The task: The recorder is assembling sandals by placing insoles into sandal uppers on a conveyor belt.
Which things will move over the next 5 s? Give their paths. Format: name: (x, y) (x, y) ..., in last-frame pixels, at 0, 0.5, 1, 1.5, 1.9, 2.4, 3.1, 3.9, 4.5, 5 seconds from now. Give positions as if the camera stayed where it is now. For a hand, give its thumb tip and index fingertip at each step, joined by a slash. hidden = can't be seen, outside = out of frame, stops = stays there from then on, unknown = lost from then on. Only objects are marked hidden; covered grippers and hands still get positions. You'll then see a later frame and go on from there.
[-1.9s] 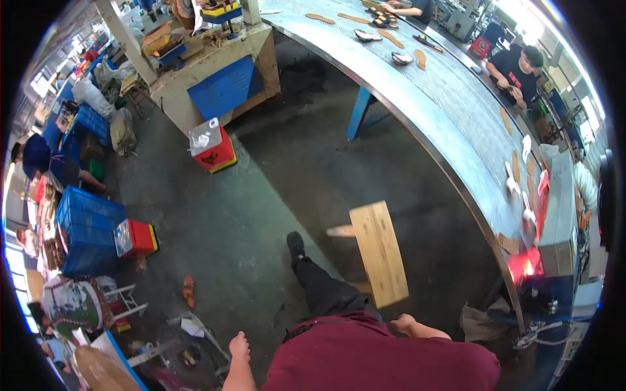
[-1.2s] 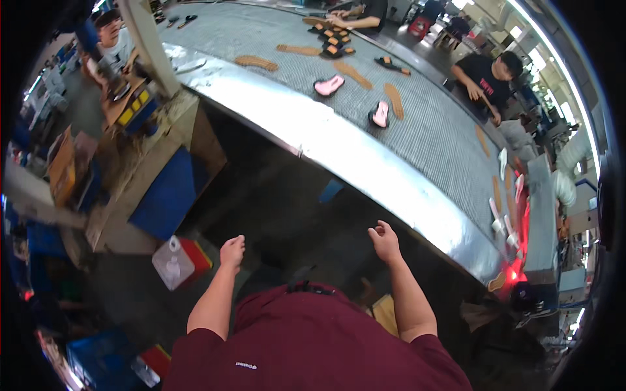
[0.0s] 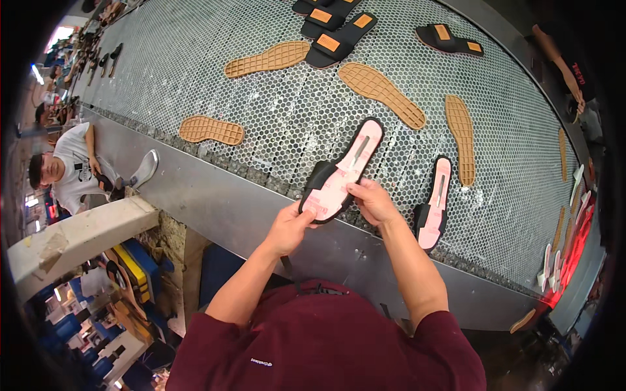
black sandal upper with pink underside: (342, 171) (285, 142) (269, 133) stops
black sandal upper with pink underside: (433, 204) (433, 204) (433, 204) (433, 204) (433, 204) (433, 204) (433, 204) (433, 204) (413, 172) (517, 271)
tan rubber sole: (381, 94) (381, 94) (384, 99) (458, 132) (501, 182) (416, 244) (381, 164) (452, 273) (511, 330) (527, 315)
tan rubber sole: (461, 138) (461, 138) (461, 138) (464, 134) (504, 183) (422, 251) (387, 167) (456, 274) (507, 329) (523, 314)
tan rubber sole: (267, 60) (267, 60) (267, 60) (274, 58) (255, 54) (337, 207) (339, 227) (436, 288) (496, 332) (517, 318)
black sandal with orange patches: hidden hidden hidden hidden hidden (377, 129) (345, 133) (413, 63) stops
left hand: (313, 207)/(322, 204) (258, 170)/(263, 166) (237, 142)/(209, 134) (261, 78)/(250, 57) (233, 72)/(223, 54) (333, 203)/(334, 207) (338, 235)/(340, 236) (429, 313)/(427, 296) (389, 192)/(383, 191) (519, 280)/(514, 273)
right hand: (350, 184)/(342, 182) (338, 173)/(350, 155) (399, 124)/(411, 99) (459, 164)/(480, 146) (490, 210)/(506, 200) (405, 278)/(423, 249) (387, 153)/(389, 142) (434, 298)/(454, 269) (498, 330)/(508, 334) (519, 317)/(525, 319)

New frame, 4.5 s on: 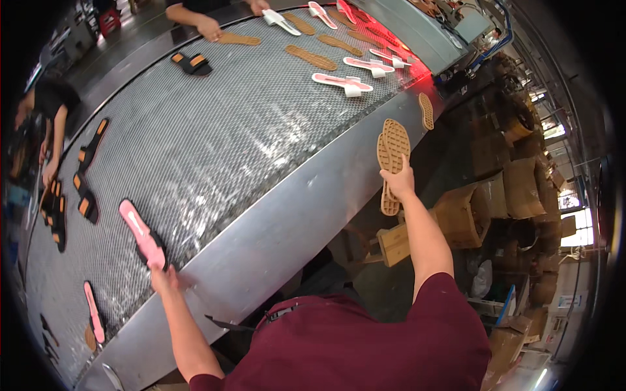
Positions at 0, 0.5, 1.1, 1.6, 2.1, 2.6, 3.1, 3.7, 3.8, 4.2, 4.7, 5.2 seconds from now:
black sandal upper with pink underside: (143, 236) (220, 168) (339, 135) (334, 132) (338, 130) (340, 131) (347, 126) (349, 128) (350, 128) (354, 127) (354, 128) (362, 119)
tan rubber sole: (395, 152) (415, 113) (393, 96) (347, 129) (347, 109) (348, 111) (356, 125) (351, 134) (352, 134) (356, 133) (353, 136) (360, 130)
tan rubber sole: (392, 158) (410, 121) (417, 100) stops
tan rubber sole: (388, 176) (411, 130) (416, 108) stops
left hand: (151, 261)/(156, 262) (180, 192)/(178, 195) (298, 138)/(292, 135) (306, 130)/(306, 133) (314, 131)/(313, 132) (316, 131)/(315, 133) (326, 123)/(312, 130) (334, 125)/(323, 127) (334, 125)/(324, 127) (336, 124)/(334, 127) (326, 137)/(322, 139) (379, 145)/(368, 125)
right hand: (384, 173)/(404, 156) (411, 127)/(420, 119) (396, 114)/(385, 108) (352, 141)/(345, 142) (345, 119)/(337, 126) (347, 121)/(339, 126) (359, 136)/(352, 138) (354, 150)/(347, 153) (355, 150)/(348, 154) (356, 148)/(350, 153) (371, 145)/(368, 145) (371, 132)/(366, 133)

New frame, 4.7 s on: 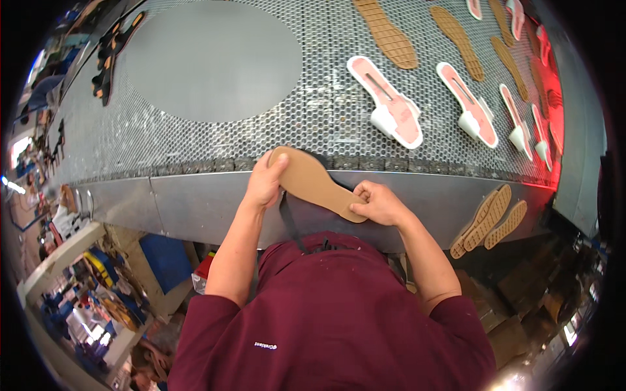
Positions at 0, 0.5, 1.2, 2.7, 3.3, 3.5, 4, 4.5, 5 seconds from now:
black sandal upper with pink underside: (315, 180) (310, 184) (319, 181) (323, 208) (326, 215) (325, 212) (42, 160) (209, 64) (209, 64)
tan rubber sole: (316, 184) (315, 190) (327, 186) (334, 222) (339, 229) (341, 228) hidden hidden hidden
left hand: (286, 157)/(291, 152) (352, 217)/(362, 184) (353, 213)/(363, 175) (357, 233)/(371, 203) (368, 242)/(374, 208) (368, 243)/(375, 208) (93, 275)/(70, 335) (306, 185)/(293, 179) (385, 124)/(389, 134)
right hand: (351, 206)/(354, 199) (358, 194)/(359, 186) (377, 183)/(363, 193) (359, 227)/(358, 221) (368, 231)/(362, 225) (369, 225)/(359, 218) (395, 221)/(386, 212) (405, 218)/(399, 216) (431, 186)/(423, 186)

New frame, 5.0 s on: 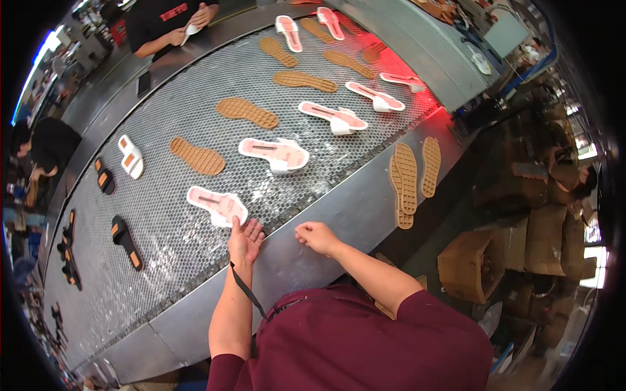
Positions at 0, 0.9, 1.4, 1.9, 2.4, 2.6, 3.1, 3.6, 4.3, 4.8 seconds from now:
white sandal upper with pink underside: (217, 205) (253, 203) (267, 203) (280, 201) (280, 221) (265, 228) (190, 276) (233, 280) (255, 255) (273, 238)
tan rubber sole: (198, 156) (198, 156) (198, 156) (198, 156) (198, 156) (198, 156) (191, 159) (202, 212) (259, 208) (281, 241)
left hand: (233, 218)/(248, 220) (269, 252)/(279, 245) (278, 253)/(287, 247) (278, 253)/(286, 252) (260, 247)/(265, 247) (240, 257)/(241, 250) (170, 284)/(168, 278) (219, 279)/(218, 274) (231, 249)/(233, 243) (256, 229)/(255, 222)
right hand: (297, 230)/(295, 234) (267, 212)/(258, 210) (284, 230)/(272, 214) (287, 207)/(280, 210) (282, 225)/(280, 228) (271, 236)/(270, 240) (219, 184)/(206, 158) (221, 222)/(197, 211) (273, 221)/(266, 221) (291, 251)/(288, 248)

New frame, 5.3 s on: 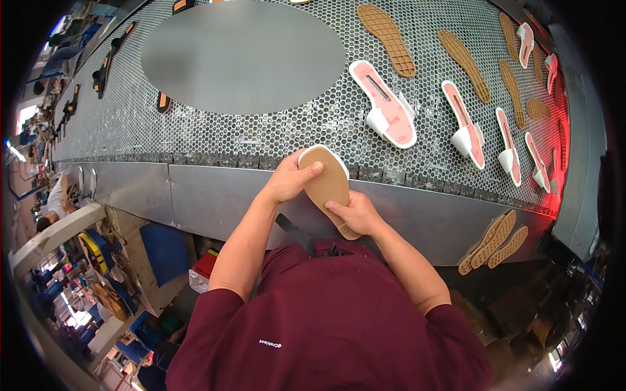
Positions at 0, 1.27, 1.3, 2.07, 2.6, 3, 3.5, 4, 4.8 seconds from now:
white sandal upper with pink underside: (325, 183) (337, 183) (338, 184) (340, 186) (345, 188) (270, 105) (243, 67) stops
tan rubber sole: (329, 192) (346, 193) (347, 194) (351, 193) (358, 197) hidden hidden hidden hidden
white sandal upper with pink underside: (382, 104) (382, 104) (382, 104) (382, 104) (382, 104) (382, 104) (373, 105) (408, 120) (438, 150)
left hand: (321, 164)/(322, 157) (313, 173)/(306, 159) (311, 175)/(301, 158) (374, 215)/(381, 180) (382, 211)/(388, 182) (301, 146)/(283, 121) (392, 135)/(395, 136) (400, 178)/(407, 174) (409, 207)/(414, 205)
right hand: (328, 204)/(327, 200) (370, 210)/(372, 204) (373, 208)/(373, 201) (393, 192)/(379, 193) (384, 199)/(381, 194) (426, 150)/(423, 144) (397, 105)/(389, 105) (417, 143)/(404, 133) (453, 170)/(439, 175)

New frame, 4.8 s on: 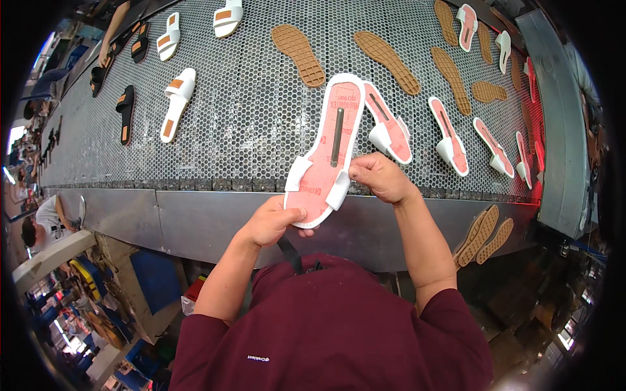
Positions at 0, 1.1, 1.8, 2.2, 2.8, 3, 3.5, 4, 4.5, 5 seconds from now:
white sandal upper with pink underside: (326, 152) (293, 174) (284, 194) (312, 197) (332, 200) (335, 201) (342, 203) (348, 204) (352, 207) (361, 207)
tan rubber sole: (298, 56) (298, 56) (307, 88) (337, 196) (336, 209) (339, 210) (344, 209) (350, 213) (354, 215) (362, 212)
left hand: (304, 212)/(315, 210) (247, 193)/(250, 182) (271, 172)/(275, 169) (304, 182)/(304, 166) (326, 183)/(324, 174) (327, 182)/(327, 176) (328, 181)/(333, 179) (337, 215)/(324, 191) (373, 231)/(385, 203) (381, 231)/(386, 200)
right hand: (347, 169)/(338, 177) (326, 193)/(326, 167) (318, 98)/(314, 88) (343, 210)/(337, 207) (339, 221)/(336, 220) (341, 221)/(339, 220) (347, 223)/(346, 221) (375, 219)/(374, 213) (389, 202)/(381, 206) (397, 202)/(383, 210)

